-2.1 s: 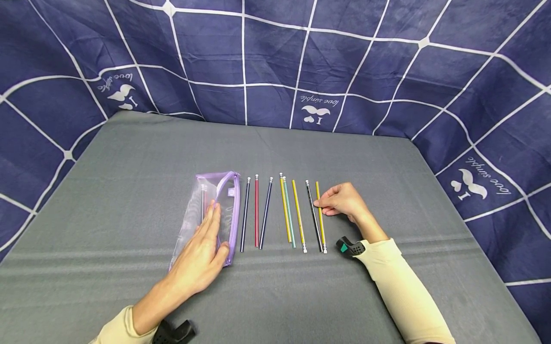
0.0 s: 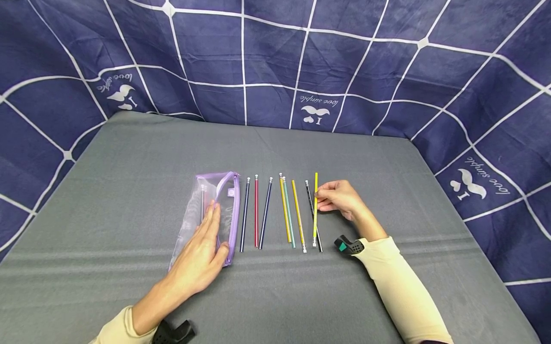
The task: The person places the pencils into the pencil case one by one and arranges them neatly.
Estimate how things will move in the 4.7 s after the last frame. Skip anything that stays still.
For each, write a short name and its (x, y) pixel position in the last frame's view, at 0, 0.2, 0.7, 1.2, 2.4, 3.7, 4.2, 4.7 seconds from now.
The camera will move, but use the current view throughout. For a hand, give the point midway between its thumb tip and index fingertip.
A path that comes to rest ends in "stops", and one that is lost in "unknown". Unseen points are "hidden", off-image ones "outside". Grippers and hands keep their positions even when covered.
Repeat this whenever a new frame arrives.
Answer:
yellow pencil: (315, 209) (312, 209) (308, 208) (298, 207) (275, 207) (246, 209) (244, 207) (235, 209)
right hand: (314, 196) (311, 196) (306, 195) (297, 193) (274, 194) (247, 197) (245, 195) (233, 203)

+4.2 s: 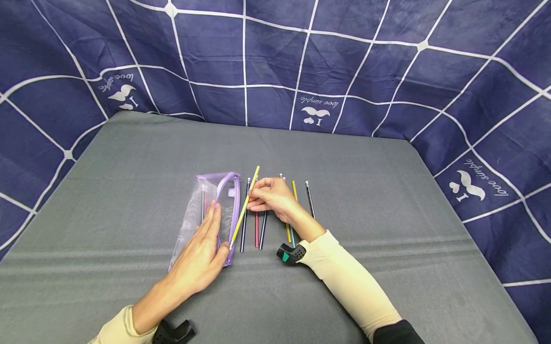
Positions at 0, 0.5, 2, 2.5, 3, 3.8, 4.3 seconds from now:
right hand: (245, 195) (234, 203) (221, 207) (227, 207) (238, 207) (252, 204) (260, 203)

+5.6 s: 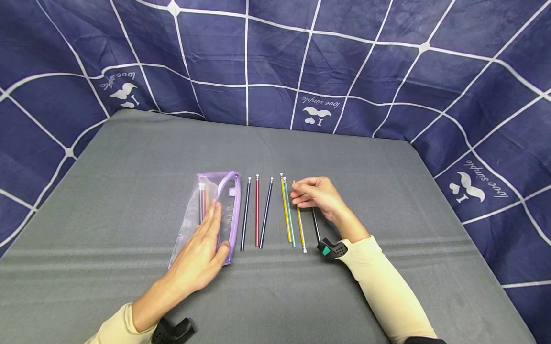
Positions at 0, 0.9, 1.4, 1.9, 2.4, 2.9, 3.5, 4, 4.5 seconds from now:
black pencil: (314, 216) (314, 216) (314, 216) (315, 215) (315, 215) (314, 207) (311, 206) (308, 206) (305, 205)
right hand: (290, 189) (308, 190) (306, 199) (306, 202) (308, 200) (310, 190) (310, 190) (307, 189) (305, 188)

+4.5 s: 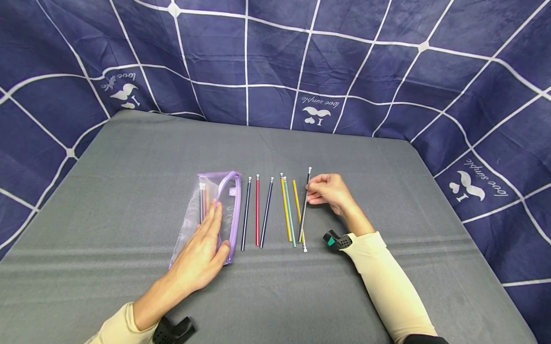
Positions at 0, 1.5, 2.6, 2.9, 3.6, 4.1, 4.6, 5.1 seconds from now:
black pencil: (305, 204) (284, 205) (262, 206) (254, 206) (243, 208) (233, 209) (221, 211) (220, 211)
right hand: (305, 188) (283, 188) (262, 188) (254, 189) (242, 193) (233, 200) (223, 204) (225, 204)

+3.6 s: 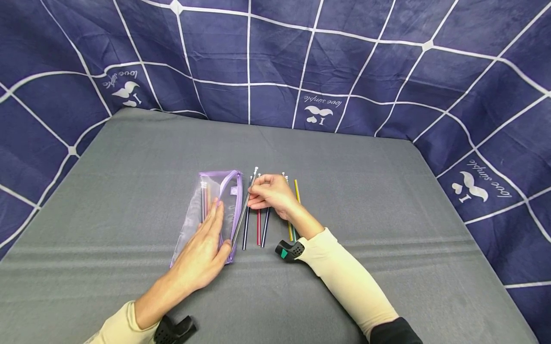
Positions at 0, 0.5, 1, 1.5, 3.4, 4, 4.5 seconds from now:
black pencil: (244, 207) (235, 209) (223, 210) stops
right hand: (244, 192) (234, 199) (224, 203) (226, 203) (271, 194) (284, 191) (294, 191)

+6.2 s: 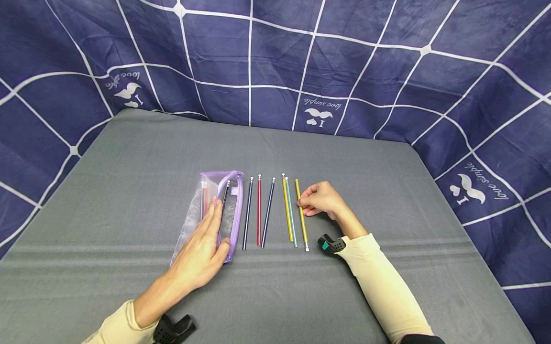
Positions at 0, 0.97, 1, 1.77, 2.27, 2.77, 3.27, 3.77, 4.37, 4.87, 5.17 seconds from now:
yellow pencil: (302, 215) (303, 208) (303, 207) (294, 204) (283, 203) (273, 201) (261, 201) (247, 204) (234, 205) (228, 205) (220, 210)
right hand: (296, 205) (300, 197) (300, 197) (293, 194) (283, 191) (272, 190) (262, 190) (248, 193) (232, 201) (222, 206) (218, 207)

